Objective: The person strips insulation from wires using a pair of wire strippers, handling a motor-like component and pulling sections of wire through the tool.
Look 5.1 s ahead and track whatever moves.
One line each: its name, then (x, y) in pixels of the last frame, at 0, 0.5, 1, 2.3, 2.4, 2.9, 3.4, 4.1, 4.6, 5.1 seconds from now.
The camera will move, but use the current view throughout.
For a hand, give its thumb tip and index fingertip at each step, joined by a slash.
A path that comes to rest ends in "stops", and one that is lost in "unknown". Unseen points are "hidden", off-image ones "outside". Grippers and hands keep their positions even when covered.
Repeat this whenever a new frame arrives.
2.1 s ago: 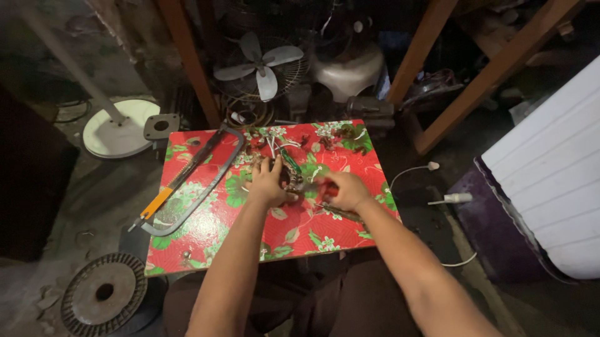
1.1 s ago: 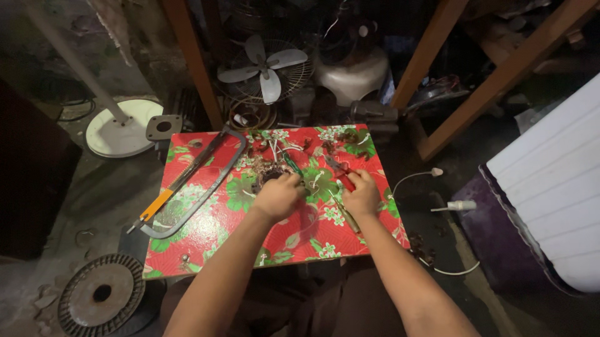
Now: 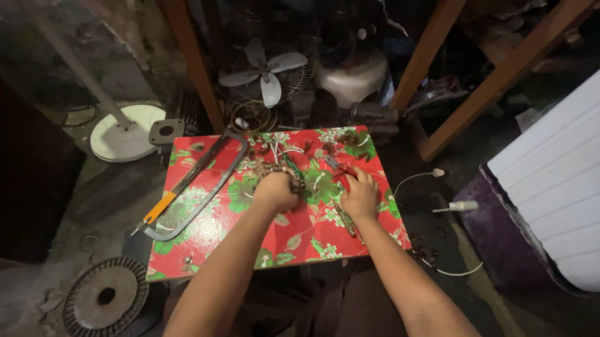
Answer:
red-handled cutting pliers: (343, 171) (339, 178) (339, 179) (333, 178) (329, 177) (321, 183) (319, 184) (319, 187) (323, 191) (324, 185)
left hand: (293, 201)/(288, 196) (299, 199)/(293, 191) (298, 190)/(292, 196) (293, 211)/(282, 161) stops
right hand: (345, 191)/(347, 173) (342, 189)/(344, 178) (341, 188)/(345, 179) (355, 191)/(342, 182) (352, 183)/(341, 177) (342, 193)/(334, 178) (338, 196)/(338, 183) (340, 192)/(340, 186) (344, 199)/(331, 192) (342, 190)/(338, 184)

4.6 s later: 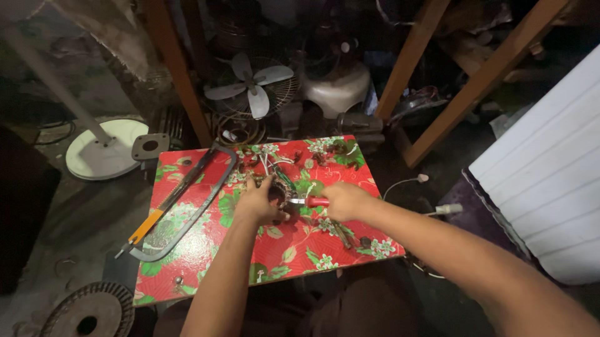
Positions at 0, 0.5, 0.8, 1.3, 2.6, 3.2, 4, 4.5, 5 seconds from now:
red-handled cutting pliers: (314, 201) (314, 195) (309, 219) (324, 176) (307, 195) (314, 191) (329, 188) (330, 186) (334, 194)
left hand: (286, 222)/(271, 173) (286, 222)/(272, 174) (286, 221)/(272, 174) (289, 198)/(270, 172) stops
right hand: (334, 209)/(322, 203) (332, 200)/(329, 194) (322, 213)/(323, 211) (344, 185)/(340, 177) (323, 204)/(321, 186) (328, 187)/(325, 176) (349, 201)/(341, 195) (347, 206)/(339, 194) (327, 236)/(346, 224)

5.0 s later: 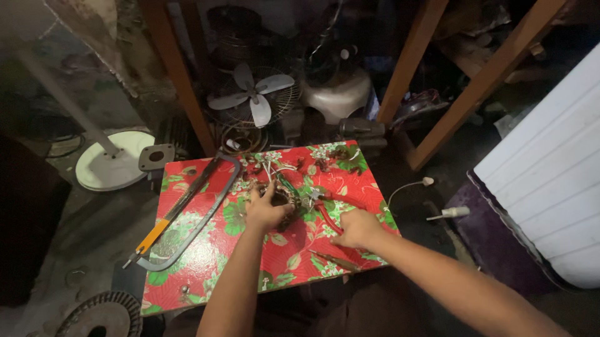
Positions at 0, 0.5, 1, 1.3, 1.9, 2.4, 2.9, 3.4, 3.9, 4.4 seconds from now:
screwdriver with brownish handle: (337, 261) (331, 235) (307, 212) (304, 216) (309, 219) (306, 208) (311, 204) (310, 209) (319, 261) (319, 261)
left hand: (292, 209)/(273, 181) (292, 210)/(272, 181) (279, 204)/(272, 183) (281, 204)/(273, 183) (277, 190)/(270, 183) (277, 190)/(270, 182) (276, 193)/(270, 181) (276, 201)/(270, 182) (284, 209)/(271, 183) (293, 226)/(270, 181)
right hand: (332, 244)/(351, 231) (325, 236)/(324, 233) (308, 216)/(316, 218) (304, 219)/(312, 221) (308, 219)/(310, 217) (311, 217)/(313, 214) (313, 200)/(316, 204) (311, 214)/(320, 221) (332, 236)/(337, 213) (347, 218)/(334, 207)

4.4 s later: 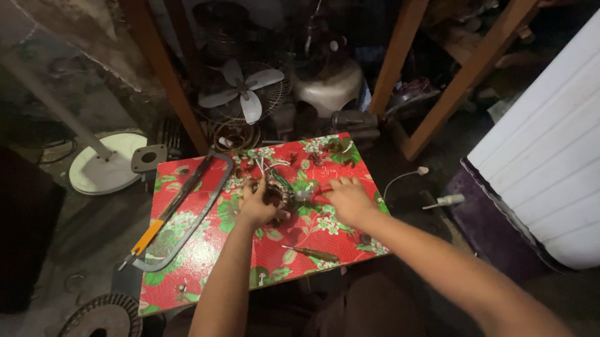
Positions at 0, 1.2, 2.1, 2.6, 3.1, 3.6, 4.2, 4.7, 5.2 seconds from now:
red-handled cutting pliers: (321, 192) (303, 192) (298, 184) (322, 186) (327, 188) (327, 189) (320, 186) (316, 192) (314, 190)
left hand: (287, 219)/(263, 175) (286, 219)/(262, 177) (286, 217)/(261, 176) (286, 216)/(261, 177) (284, 198)/(261, 175) (280, 198)/(262, 175) (277, 199)/(261, 176) (269, 189)/(260, 175) (276, 194)/(262, 177)
right hand: (340, 208)/(327, 198) (332, 203)/(327, 186) (305, 180)/(309, 172) (328, 197)/(329, 189) (330, 199)/(343, 176) (330, 201)/(343, 179) (340, 197)/(327, 186) (323, 210)/(312, 196) (336, 201)/(325, 192)

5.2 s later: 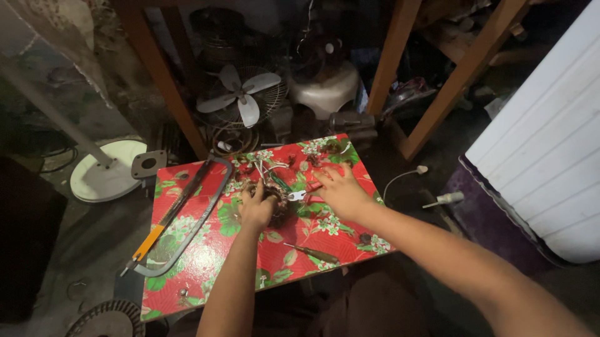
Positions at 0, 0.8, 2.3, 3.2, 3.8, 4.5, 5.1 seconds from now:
red-handled cutting pliers: (313, 192) (298, 193) (300, 194) (311, 190) (325, 195) (335, 191) (335, 191)
right hand: (335, 202)/(324, 193) (326, 200)/(322, 195) (319, 202)/(318, 188) (322, 199)/(320, 185) (321, 202)/(336, 181) (293, 210)/(281, 199) (290, 210)/(286, 198)

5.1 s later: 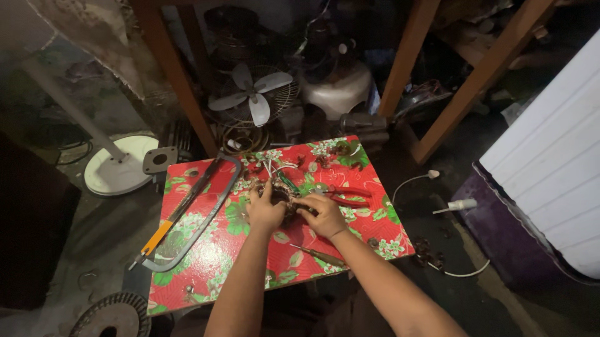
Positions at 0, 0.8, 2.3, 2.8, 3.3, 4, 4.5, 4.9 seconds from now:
left hand: (285, 204)/(269, 180) (287, 205)/(284, 201) (290, 204)/(285, 200) (291, 201)/(288, 199) (293, 203)/(286, 202) (293, 204)/(287, 203) (307, 211)/(276, 182) (295, 220)/(279, 183)
right hand: (298, 212)/(294, 200) (295, 210)/(299, 205) (306, 207)/(304, 201) (313, 197)/(315, 199) (305, 205)/(303, 199) (303, 208)/(305, 207) (311, 203)/(312, 199) (336, 213)/(336, 184)

